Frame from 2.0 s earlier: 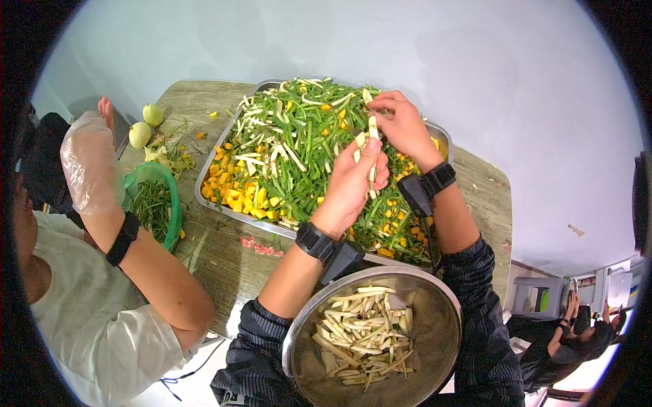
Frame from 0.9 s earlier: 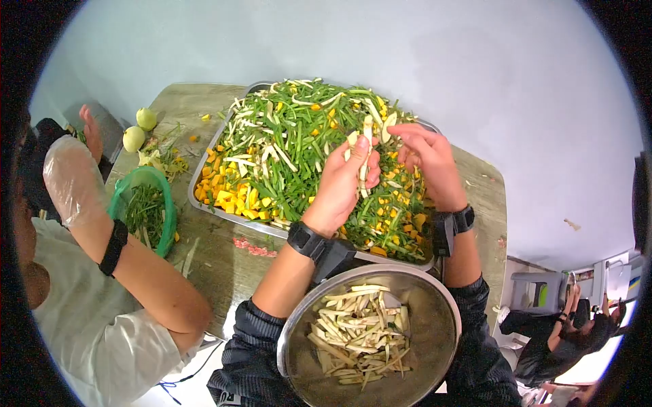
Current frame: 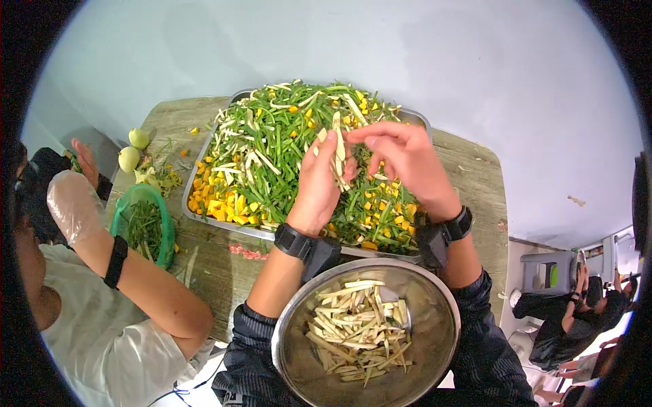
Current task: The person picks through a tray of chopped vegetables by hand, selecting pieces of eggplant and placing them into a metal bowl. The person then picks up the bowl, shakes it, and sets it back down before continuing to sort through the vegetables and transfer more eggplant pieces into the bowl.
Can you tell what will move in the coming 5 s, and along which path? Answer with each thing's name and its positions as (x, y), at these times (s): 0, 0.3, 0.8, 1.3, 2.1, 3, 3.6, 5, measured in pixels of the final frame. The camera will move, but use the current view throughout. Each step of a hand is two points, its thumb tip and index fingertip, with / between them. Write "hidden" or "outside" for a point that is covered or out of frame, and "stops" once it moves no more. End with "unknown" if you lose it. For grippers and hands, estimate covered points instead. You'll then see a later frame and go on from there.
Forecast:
bunch of pale eggplant strips: (335, 149) (335, 150) (323, 144) (321, 144) (310, 143) (329, 154) (317, 143) (320, 145)
long pale eggplant strip: (354, 109) (354, 109) (354, 109) (356, 116) (314, 124) (336, 152) hidden hidden
left hand: (331, 133)/(348, 140) (327, 133)/(345, 135) (335, 135)/(342, 144) (336, 134)/(338, 151) (323, 130)/(330, 144) (324, 131)/(338, 141) (327, 132)/(330, 149) (331, 135)/(335, 147)
right hand: (367, 139)/(355, 142) (366, 127)/(359, 123) (367, 133)/(361, 130) (370, 130)/(368, 128) (350, 137)/(336, 142) (382, 130)/(378, 136) (376, 139)/(378, 139) (398, 140)/(406, 143)

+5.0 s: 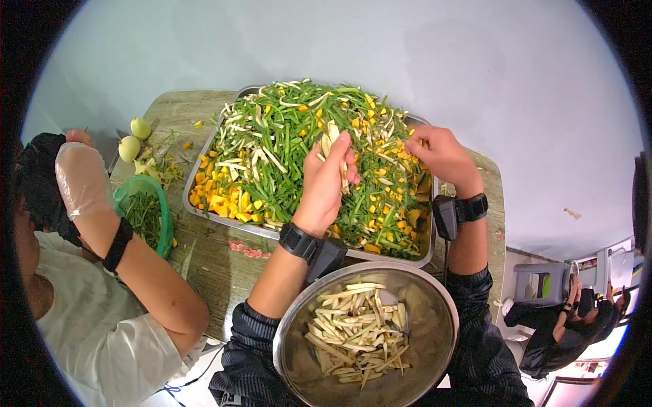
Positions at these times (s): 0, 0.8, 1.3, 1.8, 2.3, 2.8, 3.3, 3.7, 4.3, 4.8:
bunch of pale eggplant strips: (332, 144) (333, 144) (336, 143) (337, 142) (356, 146) (327, 146) (329, 147) (325, 142) (330, 141) (336, 141)
thin eggplant strip: hidden hidden hidden (386, 142) (368, 147) hidden hidden hidden hidden hidden
pale eggplant strip: hidden hidden hidden hidden hidden hidden hidden hidden (370, 127) (355, 141)
left hand: (344, 135)/(346, 147) (346, 136)/(347, 150) (348, 136)/(349, 149) (350, 137)/(353, 149) (360, 141)/(369, 149) (324, 127)/(337, 141) (332, 130)/(345, 135) (339, 134)/(346, 131) (346, 136)/(348, 141) (348, 137)/(353, 148)
right hand: (406, 145)/(412, 149) (398, 158)/(403, 151) (394, 151)/(391, 119) (385, 150)/(383, 141) (365, 143)/(367, 139) (377, 138)/(376, 132) (369, 150)/(371, 142) (371, 147)/(369, 148) (382, 134)/(377, 129) (367, 150)/(372, 137)

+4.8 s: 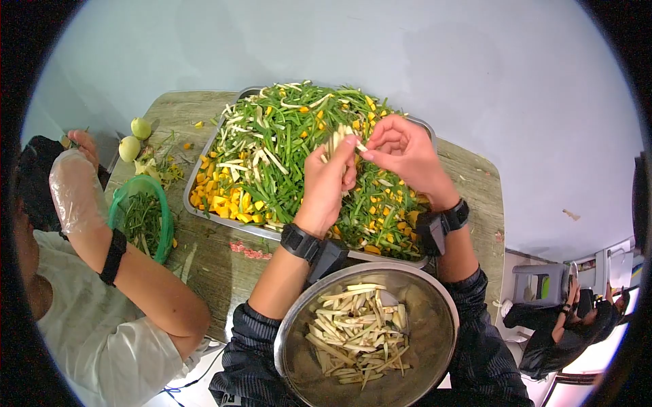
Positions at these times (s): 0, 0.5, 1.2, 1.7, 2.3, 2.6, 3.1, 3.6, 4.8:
bunch of pale eggplant strips: (337, 142) (340, 152) (337, 148) (334, 144) (334, 144) (346, 145) (339, 149) (342, 155) (339, 147)
pale eggplant strip: (357, 142) (350, 157) hidden hidden hidden hidden hidden hidden hidden
left hand: (349, 139)/(354, 149) (339, 137)/(351, 144) (348, 136)/(354, 135) (348, 136)/(342, 150) (348, 135)/(346, 150) (366, 140)/(366, 142) (344, 133)/(355, 142) (344, 134)/(358, 137) (350, 135)/(355, 141)
right hand: (368, 152)/(373, 138) (401, 135)/(403, 132) (402, 138)/(401, 139) (395, 145)/(398, 141) (406, 133)/(399, 125) (400, 142)/(383, 150) (410, 125)/(397, 133) (405, 130)/(403, 125) (389, 140)/(372, 143)

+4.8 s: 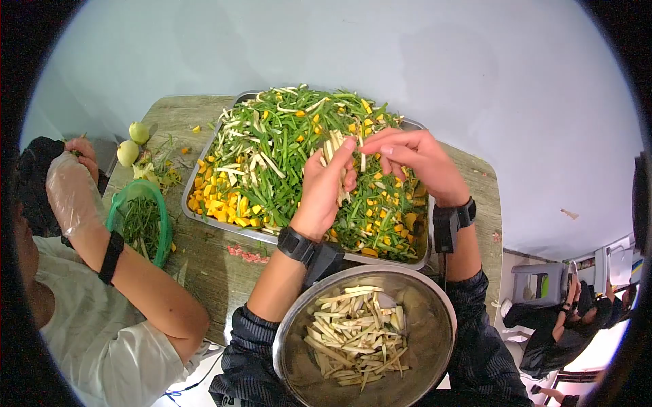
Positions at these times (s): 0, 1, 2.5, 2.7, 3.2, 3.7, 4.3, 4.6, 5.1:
long pale eggplant strip: hidden hidden hidden hidden hidden (375, 118) (350, 153) (344, 154) (343, 152)
right hand: (384, 145)/(368, 149) (368, 160)/(357, 168) (382, 173)/(380, 168) (398, 142)/(401, 142) (384, 149)/(384, 141) (396, 136)/(384, 138) (378, 161)/(358, 158) (399, 132)/(387, 131) (382, 146)/(378, 143)

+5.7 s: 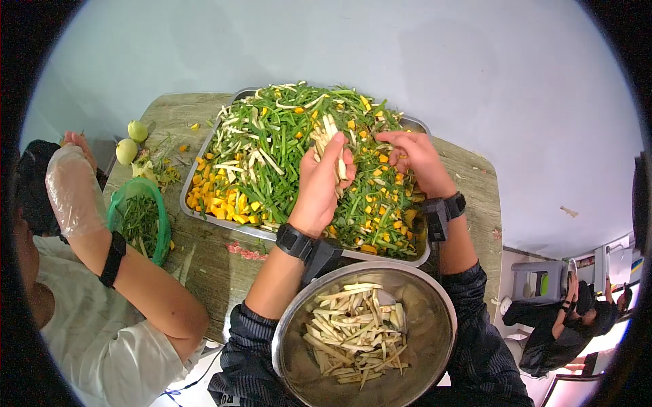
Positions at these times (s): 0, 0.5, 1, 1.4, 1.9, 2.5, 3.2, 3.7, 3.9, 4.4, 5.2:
thin eggplant strip: hidden (385, 122) (355, 152) (349, 158) (351, 158) hidden hidden hidden hidden hidden hidden
small pale eggplant strip: hidden hidden hidden hidden hidden hidden (397, 144) (379, 139) (376, 149) (376, 148) (377, 155)
left hand: (338, 136)/(344, 145) (346, 137)/(341, 149) (344, 137)/(352, 140) (337, 135)/(347, 141) (337, 135)/(347, 140) (340, 135)/(352, 144) (346, 137)/(353, 147) (358, 141)/(357, 151) (354, 139)/(353, 148) stops
right hand: (393, 138)/(379, 138) (393, 131)/(385, 125) (368, 155)/(360, 150) (381, 147)/(377, 144) (352, 179)/(356, 181) (411, 146)/(413, 155) (400, 147)/(405, 141) (387, 152)/(393, 146) (382, 156)/(390, 151) (385, 150)/(393, 150) (387, 151)/(387, 153)

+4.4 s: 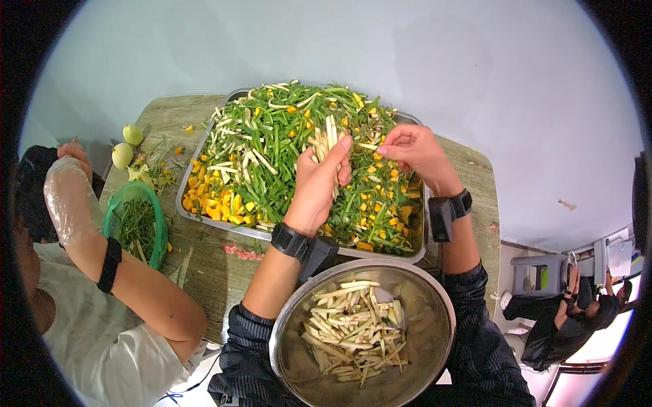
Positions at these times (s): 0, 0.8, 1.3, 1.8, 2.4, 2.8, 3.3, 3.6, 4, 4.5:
bunch of pale eggplant strips: (326, 142) (327, 143) (327, 143) (326, 143) (327, 142) (335, 142) (318, 154) (393, 344) hidden hidden
small pale eggplant strip: (370, 148) (371, 155) (377, 144) (383, 132) (385, 147) hidden hidden hidden hidden hidden
left hand: (347, 138)/(343, 152) (347, 138)/(343, 152) (346, 138)/(342, 151) (345, 140)/(345, 150) (346, 138)/(342, 151) (355, 140)/(357, 152) (355, 168)/(349, 163) (395, 357)/(395, 337) (390, 327)/(391, 307) (325, 397)/(402, 326)
right hand: (378, 149)/(386, 149) (381, 150)/(381, 153) (376, 163)/(381, 163) (389, 141)/(388, 142) (385, 146)/(386, 145) (360, 152)/(362, 145) (441, 189)/(432, 198) (445, 248)/(440, 256) (445, 258)/(440, 266) outside

